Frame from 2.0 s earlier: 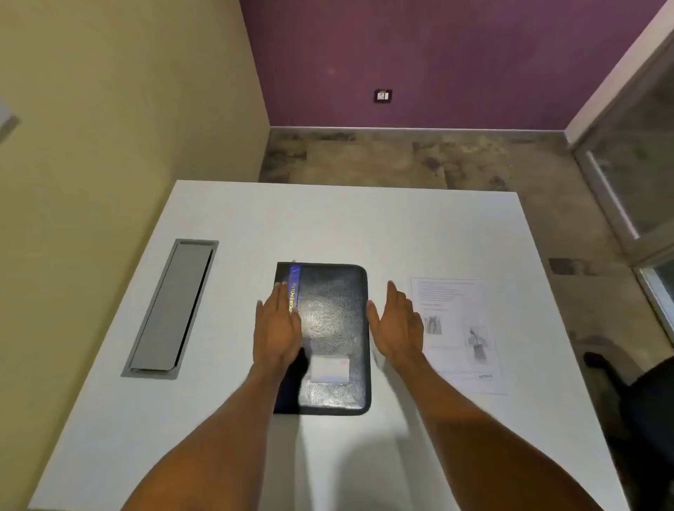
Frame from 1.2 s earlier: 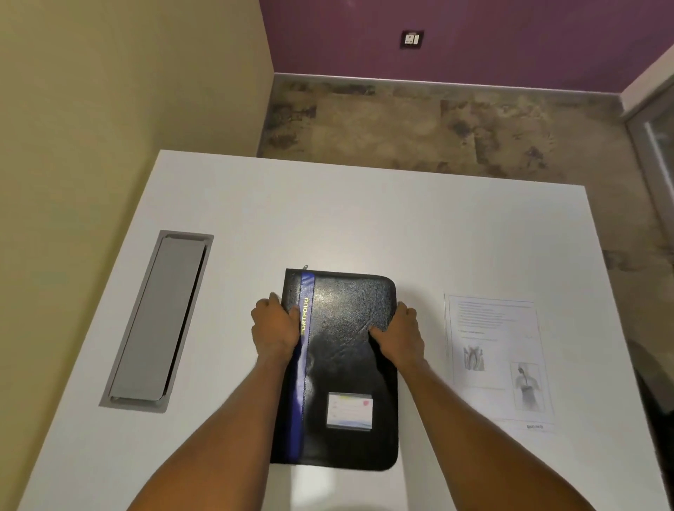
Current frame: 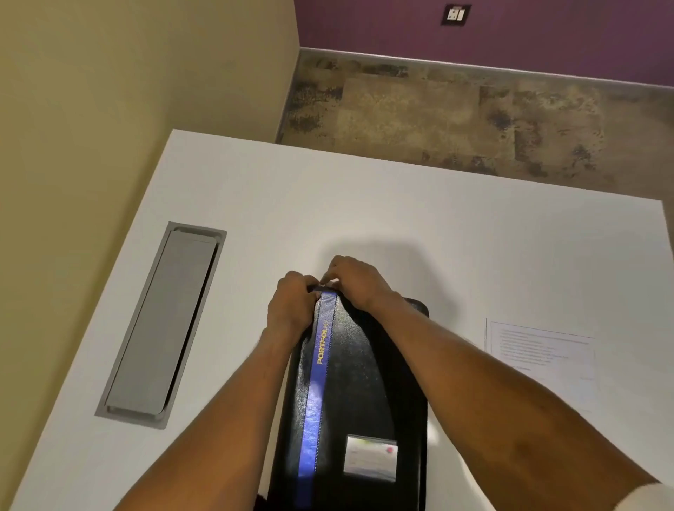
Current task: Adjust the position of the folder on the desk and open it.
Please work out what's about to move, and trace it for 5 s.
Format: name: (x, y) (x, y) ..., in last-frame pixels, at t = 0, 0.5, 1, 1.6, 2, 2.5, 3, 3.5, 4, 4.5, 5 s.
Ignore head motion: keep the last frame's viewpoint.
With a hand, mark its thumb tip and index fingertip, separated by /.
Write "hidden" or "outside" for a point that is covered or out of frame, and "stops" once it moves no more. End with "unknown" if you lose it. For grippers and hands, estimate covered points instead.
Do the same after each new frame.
black zippered portfolio folder: (353, 402) (356, 397) (358, 394) (359, 399) (358, 405) (358, 406) (358, 408) (359, 412) (372, 406) (375, 407) (377, 408)
left hand: (316, 290)/(320, 289) (310, 287)/(317, 290) (303, 293)/(316, 295) (303, 295)/(316, 296) (303, 297)/(316, 297) (303, 297)/(314, 297) (335, 470)/(310, 386) outside/(300, 442) outside/(319, 441) outside/(325, 438) (293, 490)/(312, 436)
right hand: (334, 282)/(324, 284) (333, 283)/(336, 283) (375, 288)/(374, 292) (436, 312)/(436, 312) (444, 366)/(446, 362) (438, 424)/(443, 417) (441, 432)/(436, 431) (448, 457)/(446, 462) outside outside outside

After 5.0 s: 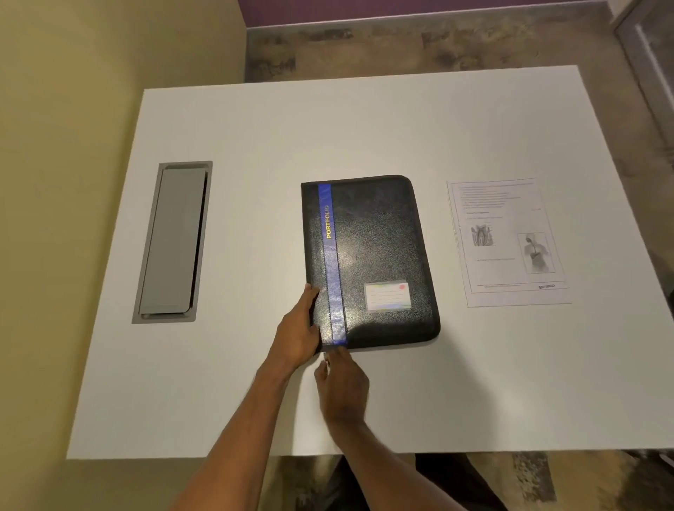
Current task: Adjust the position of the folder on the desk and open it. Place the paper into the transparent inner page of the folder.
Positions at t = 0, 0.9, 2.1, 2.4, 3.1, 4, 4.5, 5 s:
black zippered portfolio folder: (369, 261) (378, 260) (313, 267) stops
left hand: (311, 327)/(318, 285) (327, 300)/(324, 281) (210, 252)/(193, 223) (201, 275)/(186, 255) (247, 299)/(220, 288) (430, 247)/(417, 225) (496, 253)/(467, 247) (489, 230)/(467, 241)
right hand: (319, 373)/(321, 365) (428, 287)/(436, 294) (401, 354)/(405, 314) (409, 349)/(407, 310) (415, 357)/(410, 321) (504, 285)/(522, 255) (543, 244)/(553, 235) (546, 247)/(557, 227)

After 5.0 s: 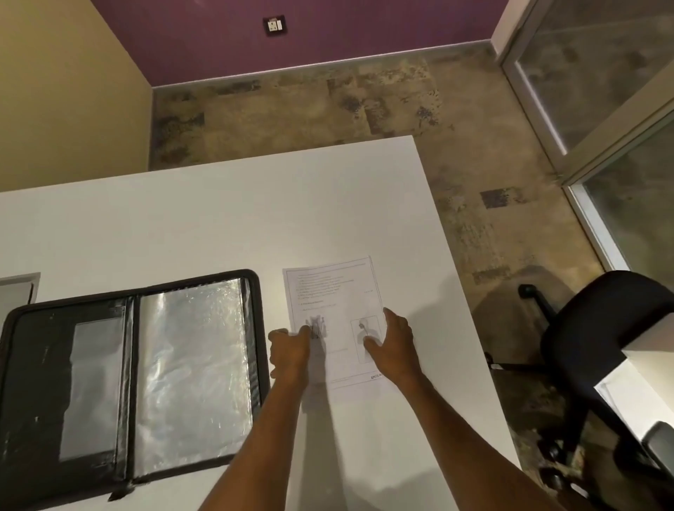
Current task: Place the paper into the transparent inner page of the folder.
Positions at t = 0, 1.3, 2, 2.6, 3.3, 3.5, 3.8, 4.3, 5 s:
white printed paper sheets: (337, 321) (330, 324) (321, 352) (320, 364) (186, 349) (200, 318) (222, 275) (217, 245) (173, 199)
left hand: (310, 327)/(298, 336) (285, 331)/(288, 308) (296, 371)/(286, 350) (297, 385)/(287, 363) (154, 361)/(151, 340) (136, 319)/(147, 318) (144, 301)/(151, 297) (148, 300)/(153, 301) (165, 301)/(173, 296)
right hand: (366, 339)/(382, 312) (362, 319)/(362, 313) (343, 368)/(360, 361) (340, 377)/(347, 361) (201, 343)/(211, 331) (208, 314)/(211, 305) (226, 269)/(242, 259) (222, 244)/(232, 240) (177, 201)/(202, 190)

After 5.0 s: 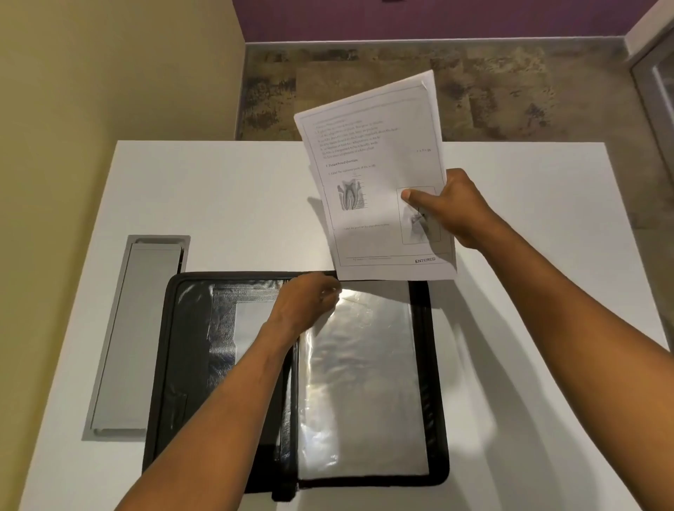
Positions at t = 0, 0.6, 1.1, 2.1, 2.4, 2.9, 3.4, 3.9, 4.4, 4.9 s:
white printed paper sheets: (379, 184) (346, 192) (332, 203) (335, 220) (340, 218) (337, 221) (344, 232) (345, 241) (349, 234) (350, 246)
left hand: (336, 294)/(341, 289) (359, 307)/(358, 307) (365, 297)/(367, 298) (395, 290)/(400, 294) (394, 320)/(402, 308) (393, 301)/(397, 299) (401, 277)/(404, 279) (404, 284)/(407, 281) (395, 287)/(399, 281) (395, 283)/(396, 283)
right hand: (403, 190)/(416, 179) (367, 195)/(376, 182) (353, 206)/(358, 197) (348, 221)/(350, 217) (354, 217)/(355, 213) (351, 220)/(355, 216) (359, 229)/(362, 229) (363, 231)/(364, 231) (364, 233)/(368, 233) (366, 243)/(369, 237)

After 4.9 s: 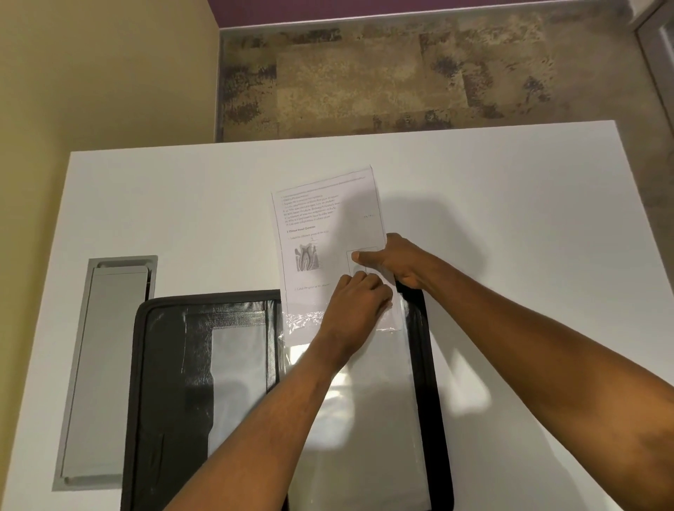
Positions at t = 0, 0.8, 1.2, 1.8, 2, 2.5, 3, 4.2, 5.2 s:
white printed paper sheets: (334, 258) (340, 208) (349, 166) (390, 171) (367, 174) (318, 207) (298, 242) (304, 233) (321, 240)
left hand: (387, 298)/(388, 298) (387, 322)/(397, 315) (399, 313)/(398, 294) (331, 305)/(332, 309) (329, 313)/(332, 316) (336, 324)/(332, 324) (362, 322)/(356, 327) (394, 315)/(403, 313) (395, 319)/(396, 310)
right hand: (352, 255)/(355, 246) (366, 208)/(365, 202) (379, 180)/(380, 170) (411, 184)/(420, 169) (399, 188)/(401, 178) (348, 214)/(350, 195) (318, 244)/(326, 237) (319, 228)/(320, 222) (335, 233)/(336, 225)

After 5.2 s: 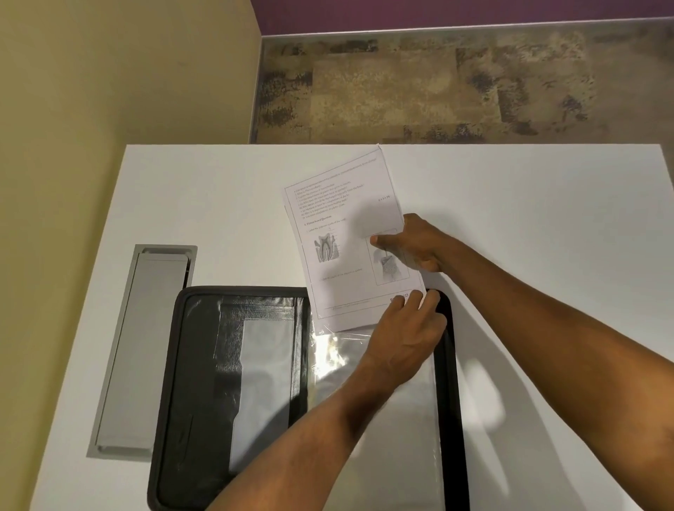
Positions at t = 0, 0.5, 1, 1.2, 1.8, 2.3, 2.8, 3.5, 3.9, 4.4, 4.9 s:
white printed paper sheets: (354, 243) (358, 248) (363, 255) (364, 257) (371, 268) (369, 293) (368, 318) (372, 364) (371, 379) (373, 390) (375, 390)
left hand: (422, 325)/(424, 317) (416, 324)/(423, 307) (420, 321)/(426, 312) (423, 315)/(429, 309) (428, 311)/(432, 309) (426, 306)/(427, 309) (429, 306)/(431, 309) (401, 306)/(400, 309) (399, 305)/(403, 309) (383, 304)/(387, 303) (383, 303)/(381, 303)
right hand: (369, 237)/(369, 230) (372, 243)/(374, 239) (376, 242)/(386, 248) (378, 242)/(401, 251) (406, 266)/(406, 264) (417, 275)/(419, 274) (417, 270)/(409, 252) (404, 276)/(393, 281) (397, 285)/(384, 288) (400, 311)/(398, 305) (418, 302)/(413, 309)

